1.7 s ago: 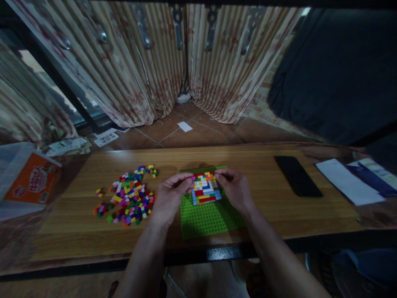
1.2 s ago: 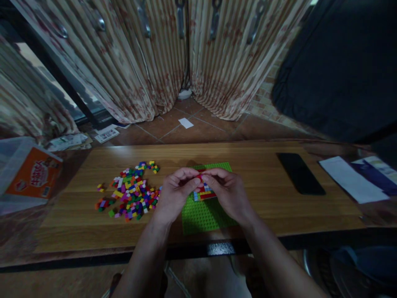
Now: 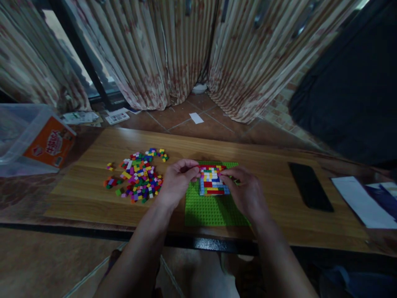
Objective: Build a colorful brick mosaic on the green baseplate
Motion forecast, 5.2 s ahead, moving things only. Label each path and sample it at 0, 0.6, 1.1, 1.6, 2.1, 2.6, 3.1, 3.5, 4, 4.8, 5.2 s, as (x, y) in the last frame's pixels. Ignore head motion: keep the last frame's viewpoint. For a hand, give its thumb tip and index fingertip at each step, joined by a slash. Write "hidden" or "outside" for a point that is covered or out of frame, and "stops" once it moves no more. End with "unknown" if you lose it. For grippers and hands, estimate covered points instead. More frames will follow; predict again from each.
small red brick: hidden hidden hidden (199, 171) (201, 170) (207, 171) (221, 171) (224, 177) (223, 175) (221, 174) (225, 173)
left hand: (203, 169)/(200, 167) (201, 169)/(199, 167) (201, 169)/(199, 167) (201, 169)/(199, 168) (205, 171)/(203, 169) (210, 173)/(210, 170) (208, 172)/(208, 169) (203, 170)/(205, 169) stops
right hand: (223, 176)/(219, 176) (222, 174)/(218, 173) (224, 172)/(223, 171) (222, 172)/(222, 173) (222, 171)/(220, 173) (211, 175)/(208, 172) (222, 170)/(220, 170) (226, 175)/(224, 176) (228, 176)/(222, 175) (226, 176)/(220, 173) (227, 170)/(226, 167)

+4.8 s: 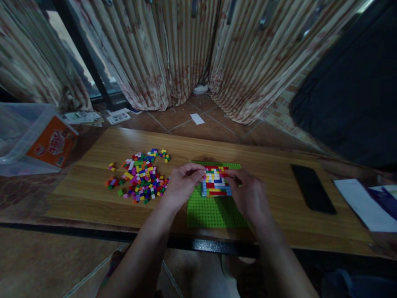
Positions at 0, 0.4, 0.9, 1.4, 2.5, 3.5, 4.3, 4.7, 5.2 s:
small green brick: hidden hidden hidden hidden hidden hidden (231, 169) (228, 172) (234, 177)
left hand: (205, 172)/(207, 171) (206, 171)/(207, 171) (204, 171)/(206, 172) (167, 161)/(171, 157) (172, 169)/(178, 163) (171, 156)/(175, 155) (230, 171)/(228, 168) (231, 174)/(228, 173) (231, 174)/(229, 174)
right hand: (229, 177)/(223, 174) (230, 171)/(228, 168) (223, 171)/(224, 169) (224, 172)/(222, 171) (232, 170)/(227, 172) (233, 175)/(229, 174) (231, 173)/(229, 170) (229, 175)/(226, 175) (237, 178)/(233, 178)

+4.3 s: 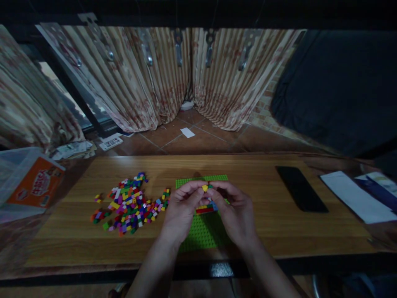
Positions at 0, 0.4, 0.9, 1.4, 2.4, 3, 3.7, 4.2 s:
small green brick: (210, 186) (208, 190) (215, 194) (216, 194) (212, 187) hidden hidden hidden
small yellow brick: (205, 188) (205, 189) (206, 192) (185, 181) (187, 184) (192, 186) (204, 191) (212, 193)
left hand: (208, 189)/(207, 186) (209, 192)/(208, 190) (208, 193)/(209, 192) (189, 181)/(187, 181) (190, 185)/(190, 183) (195, 187)/(194, 185) (207, 196)/(207, 192) (186, 185)/(186, 181)
right hand: (211, 191)/(208, 188) (210, 193)/(207, 193) (217, 195)/(215, 194) (218, 193)/(215, 193) (213, 185)/(211, 185) (214, 184)/(216, 179) (207, 195)/(205, 190) (215, 193)/(212, 194)

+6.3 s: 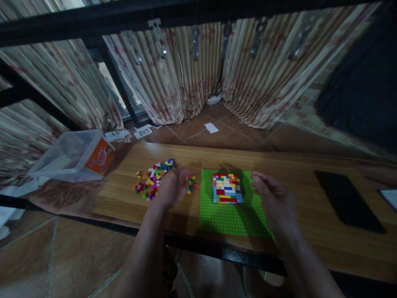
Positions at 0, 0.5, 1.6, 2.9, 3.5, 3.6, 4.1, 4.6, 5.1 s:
left hand: (186, 181)/(191, 176) (191, 181)/(197, 177) (189, 180)/(196, 177) (226, 185)/(229, 179) (218, 177)/(219, 173) (217, 177)/(218, 173) (217, 176)/(216, 172) (222, 181)/(221, 177) (228, 186)/(227, 179)
right hand: (253, 177)/(250, 176) (248, 179)/(246, 177) (245, 181)/(243, 179) (239, 185)/(237, 181) (246, 181)/(241, 183) (243, 182)/(239, 182) (236, 183)/(237, 181) (235, 182)/(238, 180) (234, 187)/(229, 179)

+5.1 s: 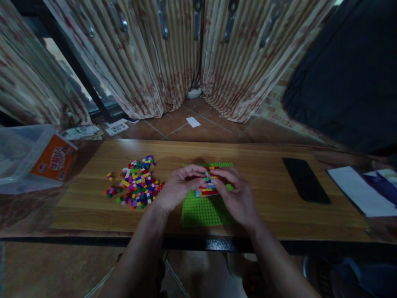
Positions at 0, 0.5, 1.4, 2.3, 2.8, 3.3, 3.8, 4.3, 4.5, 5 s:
small green brick: (207, 179) (207, 183) (226, 176) (221, 180) (221, 178) (220, 178) hidden hidden hidden hidden
small yellow brick: (189, 171) (189, 171) (189, 171) (189, 171) (189, 170) (190, 169) (190, 168) (202, 168) (209, 175) (228, 173)
left hand: (208, 181)/(207, 173) (211, 184)/(210, 176) (202, 175)/(205, 172) (174, 170)/(181, 169) (185, 173)/(190, 173) (185, 172)/(190, 172) (187, 169)/(193, 169) (205, 172)/(205, 169) (211, 178)/(212, 176) (205, 177)/(208, 174)
right hand: (214, 180)/(209, 173) (209, 184)/(205, 183) (226, 177)/(224, 175) (222, 180)/(221, 180) (223, 178)/(222, 177) (218, 177)/(221, 176) (218, 178)/(222, 177) (224, 175)/(222, 169) (217, 179)/(212, 171) (229, 176)/(227, 174)

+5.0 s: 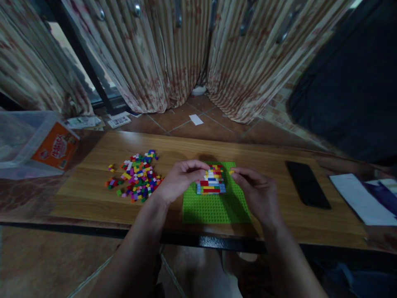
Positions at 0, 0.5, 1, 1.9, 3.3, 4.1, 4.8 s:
small yellow brick: (231, 172) (223, 179) (222, 179) (223, 178) hidden hidden hidden
small yellow brick: hidden hidden hidden hidden (211, 178) (223, 174) (219, 179)
left hand: (208, 174)/(210, 172) (205, 175)/(206, 172) (204, 173)/(205, 171) (204, 173)/(205, 171) (214, 175)/(216, 173) (204, 165)/(205, 167) (198, 163)/(198, 163)
right hand: (233, 175)/(230, 172) (225, 181)/(221, 179) (224, 180)/(221, 179) (223, 178)/(226, 177) (213, 181)/(210, 179) (226, 175)/(224, 175) (221, 178)/(220, 178)

